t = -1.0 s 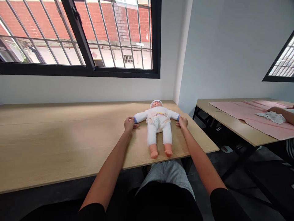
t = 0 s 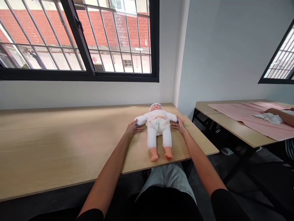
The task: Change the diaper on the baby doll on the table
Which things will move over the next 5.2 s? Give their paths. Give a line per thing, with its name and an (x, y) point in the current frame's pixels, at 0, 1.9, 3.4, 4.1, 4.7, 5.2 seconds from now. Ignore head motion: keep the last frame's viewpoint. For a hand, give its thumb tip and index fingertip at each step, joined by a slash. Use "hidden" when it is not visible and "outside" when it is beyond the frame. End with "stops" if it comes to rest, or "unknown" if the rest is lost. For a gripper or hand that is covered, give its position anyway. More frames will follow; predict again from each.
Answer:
left hand: (138, 119)/(139, 121) (137, 121)/(139, 121) (132, 123)/(129, 121) (135, 120)/(136, 119) (130, 118)/(133, 120) (126, 120)/(130, 120)
right hand: (176, 116)/(174, 117) (176, 118)/(175, 119) (180, 120)/(182, 118) (178, 119)/(178, 117) (179, 119)/(178, 117) (182, 117)/(180, 118)

